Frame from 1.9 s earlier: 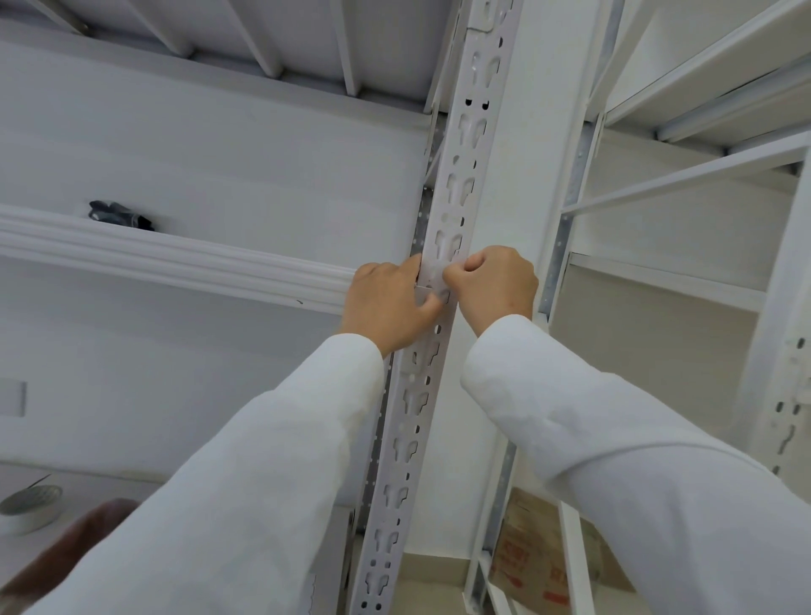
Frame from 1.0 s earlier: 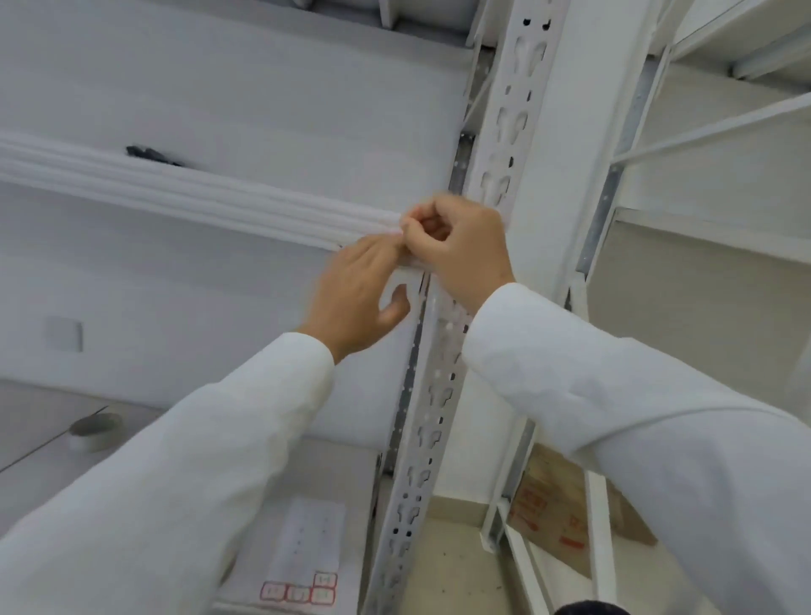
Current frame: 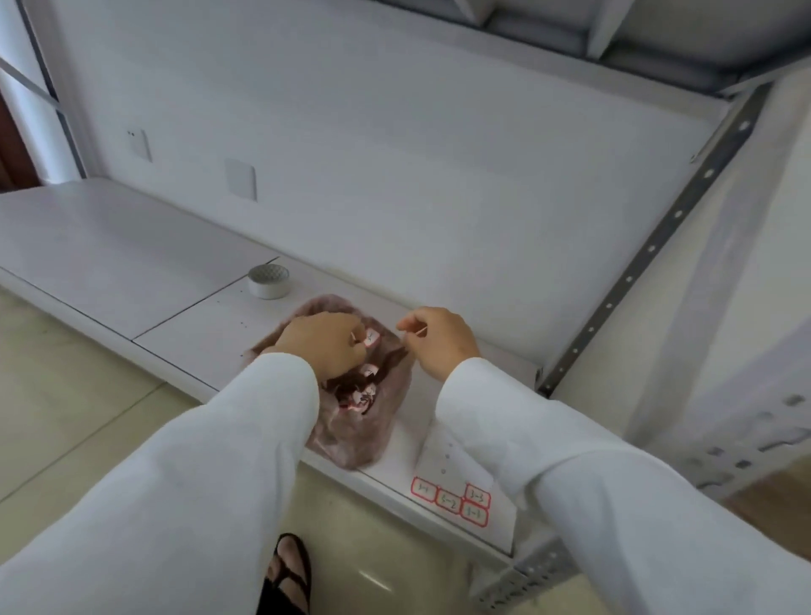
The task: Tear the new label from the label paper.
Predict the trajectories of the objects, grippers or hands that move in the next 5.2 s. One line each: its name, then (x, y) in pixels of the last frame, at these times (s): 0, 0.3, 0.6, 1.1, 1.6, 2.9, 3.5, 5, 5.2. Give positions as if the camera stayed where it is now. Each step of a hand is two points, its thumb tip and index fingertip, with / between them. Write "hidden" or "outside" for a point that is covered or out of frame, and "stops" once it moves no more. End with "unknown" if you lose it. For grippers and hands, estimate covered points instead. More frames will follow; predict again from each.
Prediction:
white label backing sheet with red-bordered stickers: (452, 473) (452, 473) (463, 456) (470, 486) (427, 460) (533, 425) (538, 424) (477, 454) (544, 497)
red-bordered label marked 3-3: (478, 496) (478, 496) (470, 504) (456, 519) hidden hidden hidden (458, 335) (458, 316)
left hand: (363, 340)/(365, 334) (425, 351)/(426, 347) (431, 359)/(431, 369) (442, 367)/(442, 375) (439, 374)/(439, 372) (513, 350)/(510, 361) (495, 328)/(495, 347) (455, 312)/(436, 337) (454, 295)/(450, 316)
right hand: (408, 335)/(397, 333) (448, 493)/(469, 440) (473, 523)/(464, 463) (448, 525)/(471, 484) (447, 479)/(450, 458) (520, 350)/(493, 350) (518, 352)/(485, 336) (475, 447)/(494, 435) (476, 377)/(487, 336)

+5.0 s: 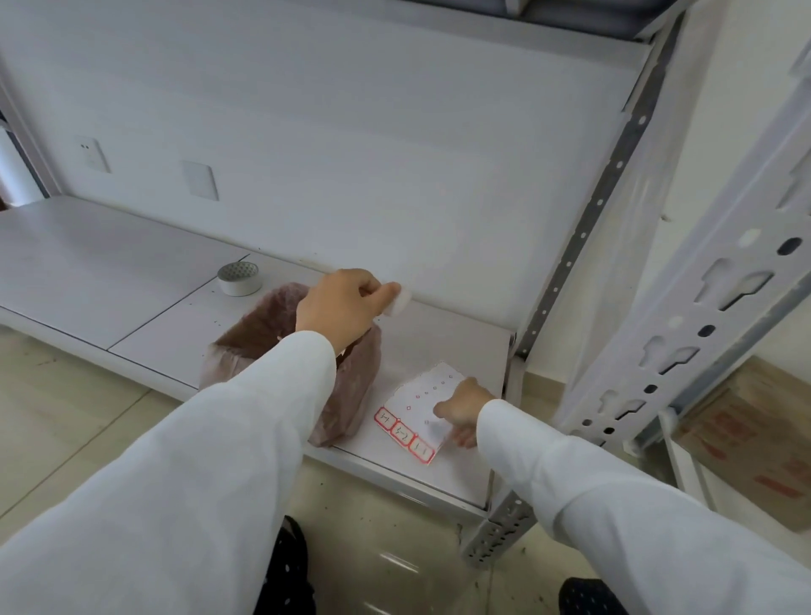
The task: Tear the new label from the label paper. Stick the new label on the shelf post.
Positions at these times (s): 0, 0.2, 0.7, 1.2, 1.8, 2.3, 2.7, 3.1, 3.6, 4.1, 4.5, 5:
white label backing sheet with red-bordered stickers: (422, 411) (602, 530) stops
red-bordered label marked 3-3: (398, 302) (395, 283) (436, 280) (444, 245) (664, 148) hidden hidden hidden hidden outside outside outside
left hand: (392, 280)/(378, 306) (389, 264)/(388, 285) (432, 267)/(442, 305) (408, 234)/(441, 280) (475, 116)/(511, 168) unknown
right hand: (437, 409)/(458, 396) (424, 341)/(434, 301) (446, 276)/(432, 256) (464, 253)/(455, 259) (708, 142)/(691, 187) unknown

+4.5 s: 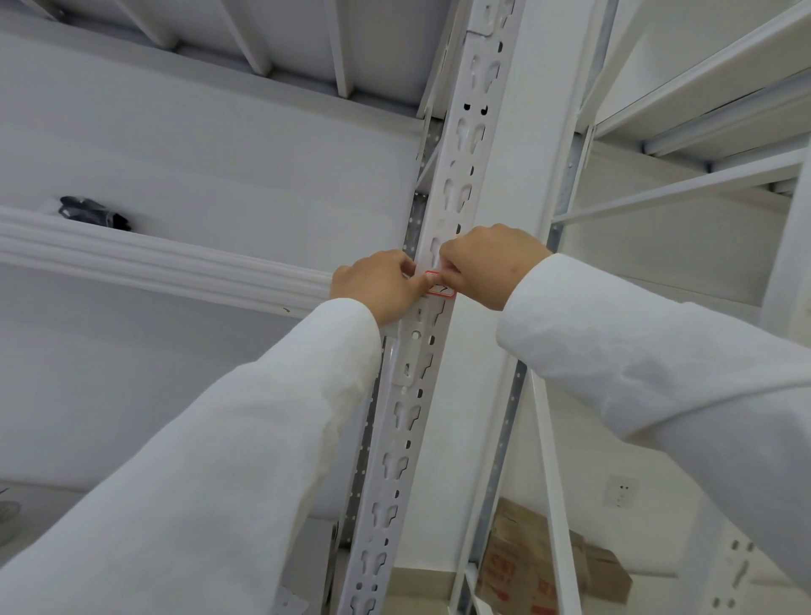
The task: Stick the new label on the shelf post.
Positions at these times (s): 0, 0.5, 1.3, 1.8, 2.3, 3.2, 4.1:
left hand: (438, 265)/(413, 273) (424, 265)/(417, 277) (417, 266)/(418, 274) (434, 261)/(416, 280) (448, 313)/(424, 278) (444, 258)/(418, 279) (428, 264)/(416, 270)
right hand: (438, 260)/(459, 268) (428, 270)/(495, 277) (431, 290)/(440, 280) (440, 265)/(444, 287) (429, 302)/(436, 288) (440, 265)/(437, 290) (467, 315)/(456, 300)

